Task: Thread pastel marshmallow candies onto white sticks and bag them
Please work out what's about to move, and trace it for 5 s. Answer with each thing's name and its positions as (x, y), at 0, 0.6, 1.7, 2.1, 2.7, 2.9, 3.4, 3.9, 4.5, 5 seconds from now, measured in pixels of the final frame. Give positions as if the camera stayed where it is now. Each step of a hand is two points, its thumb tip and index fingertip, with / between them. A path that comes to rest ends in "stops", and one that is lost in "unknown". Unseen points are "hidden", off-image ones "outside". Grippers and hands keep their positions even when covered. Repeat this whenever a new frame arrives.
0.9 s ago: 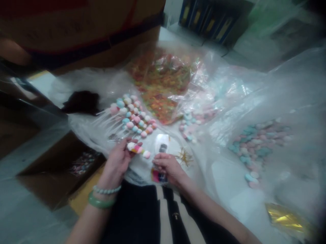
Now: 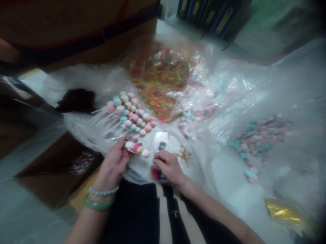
pastel marshmallow skewer: (138, 149) (139, 148) (140, 142) (142, 143) (138, 142) (137, 144) (157, 142) (155, 140) (154, 138) (166, 143)
clear printed candy sleeve: (123, 141) (128, 141) (137, 141) (140, 142) (137, 141) (136, 143) (157, 140) (156, 138) (155, 136) (166, 142)
gold twist tie: hidden hidden hidden hidden hidden hidden hidden (186, 152) (183, 151) (161, 152)
left hand: (126, 137)/(131, 138) (130, 137)/(137, 138) (144, 138)/(143, 138) (153, 147)/(149, 150) (149, 142)/(153, 144) (154, 147)/(156, 146) (158, 154)/(156, 162) unknown
right hand: (155, 160)/(154, 165) (154, 161)/(153, 167) (152, 155)/(150, 160) (159, 154)/(154, 150) (149, 156)/(147, 155) (155, 148)/(155, 156) (153, 150)/(155, 144) (189, 155)/(188, 157) (186, 148)/(185, 151) (163, 155)/(157, 153)

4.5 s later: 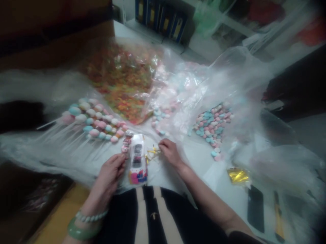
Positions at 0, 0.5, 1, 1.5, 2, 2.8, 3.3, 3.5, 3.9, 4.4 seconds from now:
pastel marshmallow skewer: (126, 144) (138, 146) (139, 145) (143, 150) (128, 162) (102, 182) hidden hidden hidden hidden
clear printed candy sleeve: (127, 142) (139, 145) (140, 144) (143, 149) (128, 161) (100, 183) hidden hidden hidden hidden
gold twist tie: (157, 150) (135, 156) (133, 155) (131, 158) hidden hidden hidden hidden hidden hidden
pastel marshmallow skewer: hidden hidden hidden hidden hidden (118, 136) (118, 136) (119, 135) (132, 137) (139, 136)
left hand: (128, 155)/(126, 159) (140, 156)/(135, 162) (138, 154)/(134, 162) (138, 158)/(135, 168) (121, 169)/(122, 177) (105, 185)/(113, 178) (15, 217)/(25, 205) (66, 171)/(68, 168) (116, 131)/(120, 130) (127, 125)/(126, 128)
right hand: (159, 147)/(160, 149) (137, 159)/(131, 158) (140, 157)/(135, 157) (135, 166)/(132, 154) (130, 170)/(131, 176) (100, 181)/(107, 185) (122, 148)/(120, 150) (105, 155)/(106, 153) (136, 151)/(133, 153) (150, 146)/(150, 150)

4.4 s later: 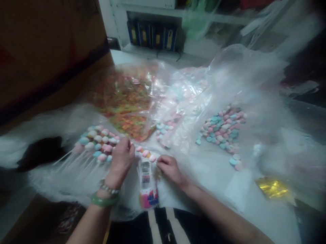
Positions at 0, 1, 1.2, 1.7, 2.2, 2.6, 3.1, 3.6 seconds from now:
pastel marshmallow skewer: (146, 154) (149, 195) (151, 203) (151, 208) (152, 203) (150, 205) (147, 164) (163, 161)
left hand: (132, 145)/(132, 147) (142, 193)/(142, 181) (143, 200)/(143, 187) (145, 205)/(145, 195) unknown
right hand: (158, 164)/(158, 168) (165, 210)/(160, 216) (167, 217)/(161, 221) (164, 218)/(160, 222) (163, 214)/(158, 218) (160, 216)/(155, 219) (151, 179)/(152, 178) (167, 178)/(167, 175)

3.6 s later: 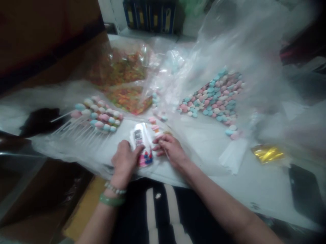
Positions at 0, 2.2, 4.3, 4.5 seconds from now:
dark maroon cloth: (41, 121) (46, 129) stops
left hand: (140, 144)/(131, 147) (38, 131)/(30, 131) (131, 148)/(131, 145) (133, 152)/(133, 150)

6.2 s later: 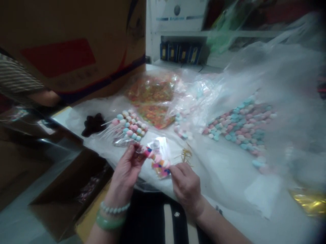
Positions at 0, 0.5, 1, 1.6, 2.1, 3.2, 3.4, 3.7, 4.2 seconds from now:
clear printed candy sleeve: (134, 146) (140, 149) (148, 153) (144, 152) (148, 153) (151, 153) (150, 154) (147, 153) (153, 156)
left hand: (134, 146)/(134, 145) (142, 149)/(143, 148) (151, 154)/(150, 150) (152, 154)/(150, 154) (153, 154)/(154, 156) (155, 152)/(155, 156) (155, 153)/(156, 155) (153, 152)/(154, 154) (155, 153)/(157, 158)
right hand: (175, 172)/(167, 173) (168, 173)/(164, 176) (166, 177)/(166, 179) (171, 172)/(165, 173) (168, 173)/(166, 174) (170, 174)/(168, 175) (170, 174)/(165, 175) (170, 174)/(166, 175) (171, 171)/(168, 174)

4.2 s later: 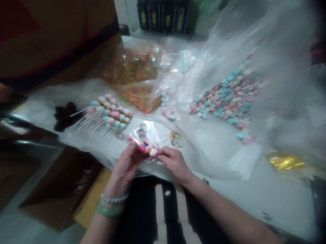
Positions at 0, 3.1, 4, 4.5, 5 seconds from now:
pastel marshmallow skewer: (146, 149) (163, 140) (149, 138) (159, 139) (162, 139)
clear printed candy sleeve: (137, 144) (164, 139) (149, 136) (160, 137) (162, 138)
gold twist tie: hidden hidden (175, 143) (161, 148) (155, 149)
left hand: (139, 140)/(142, 145) (160, 156)/(161, 158) (150, 148)/(147, 155) (159, 150)/(157, 155) (161, 151)/(159, 155)
right hand: (158, 156)/(154, 159) (154, 145)/(159, 142) (178, 147)/(176, 151) (167, 152)/(161, 151) (162, 156)/(153, 150)

